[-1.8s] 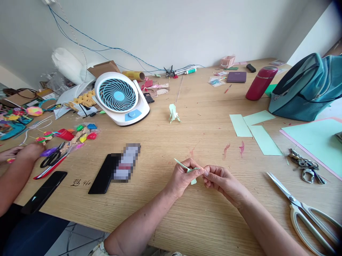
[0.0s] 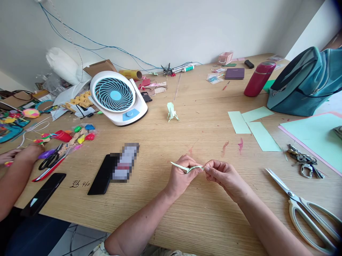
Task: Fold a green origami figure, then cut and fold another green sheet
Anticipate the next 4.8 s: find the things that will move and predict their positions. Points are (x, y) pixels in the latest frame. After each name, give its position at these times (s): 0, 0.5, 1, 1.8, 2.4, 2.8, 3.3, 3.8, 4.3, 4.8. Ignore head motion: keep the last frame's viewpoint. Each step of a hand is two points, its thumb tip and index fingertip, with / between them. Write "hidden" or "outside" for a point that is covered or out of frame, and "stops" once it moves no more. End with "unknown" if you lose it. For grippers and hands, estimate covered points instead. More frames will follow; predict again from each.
light green origami figure: (192, 169) (191, 168) (190, 169) (196, 170) (197, 172) (200, 168) (203, 168) (200, 168) (200, 168) (202, 172)
left hand: (204, 169)/(203, 169) (201, 166)/(199, 169) (203, 168)/(199, 173) (198, 164)/(198, 169) (201, 167)/(200, 169) (199, 164)/(198, 162) (203, 168)/(198, 163) (199, 164)/(196, 169) (199, 164)/(196, 168) (201, 166)/(201, 168)
right hand: (204, 168)/(207, 174) (203, 167)/(204, 169) (204, 168)/(205, 171) (202, 169)/(203, 168) (202, 171)/(208, 176) (207, 165)/(208, 168) (208, 164)/(209, 168) (203, 168)/(203, 169) stops

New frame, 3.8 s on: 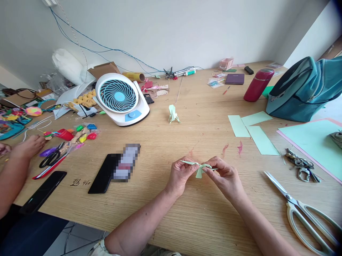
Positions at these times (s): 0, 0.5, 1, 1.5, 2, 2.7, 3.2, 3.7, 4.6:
light green origami figure: (200, 169) (200, 169) (202, 173) (202, 174) (204, 175) (205, 176) (205, 172) (203, 170) (205, 173)

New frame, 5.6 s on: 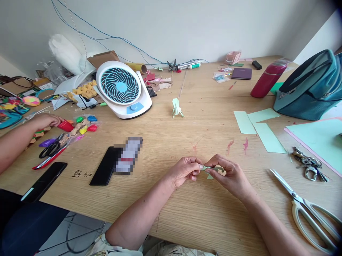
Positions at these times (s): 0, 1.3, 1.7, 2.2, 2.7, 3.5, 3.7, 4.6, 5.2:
left hand: (207, 168)/(200, 169) (208, 167)/(205, 166) (210, 167)/(206, 166) stops
right hand: (207, 169)/(206, 170) (209, 168)/(209, 170) (209, 170)/(209, 171) (209, 170)/(210, 170) (209, 169)/(210, 171) (211, 166)/(212, 168) stops

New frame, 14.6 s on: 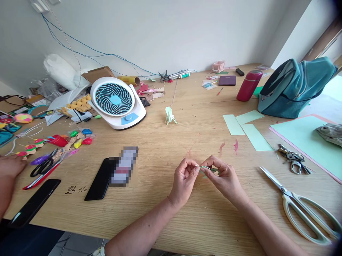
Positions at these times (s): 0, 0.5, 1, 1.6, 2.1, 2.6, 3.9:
light green origami figure: (207, 169) (208, 170) (208, 171) (206, 168) (203, 163) (197, 157) (197, 161)
left hand: (200, 166)/(198, 170) (201, 168)/(199, 172) (199, 168)/(197, 174) (193, 161)/(196, 162) (192, 157)/(205, 165) (196, 161)/(201, 164) (197, 162)/(197, 171)
right hand: (201, 168)/(202, 171) (201, 169)/(204, 173) (202, 169)/(206, 175) (205, 165)/(205, 167) (199, 173)/(193, 173) (204, 176)/(196, 175) (197, 170)/(201, 172)

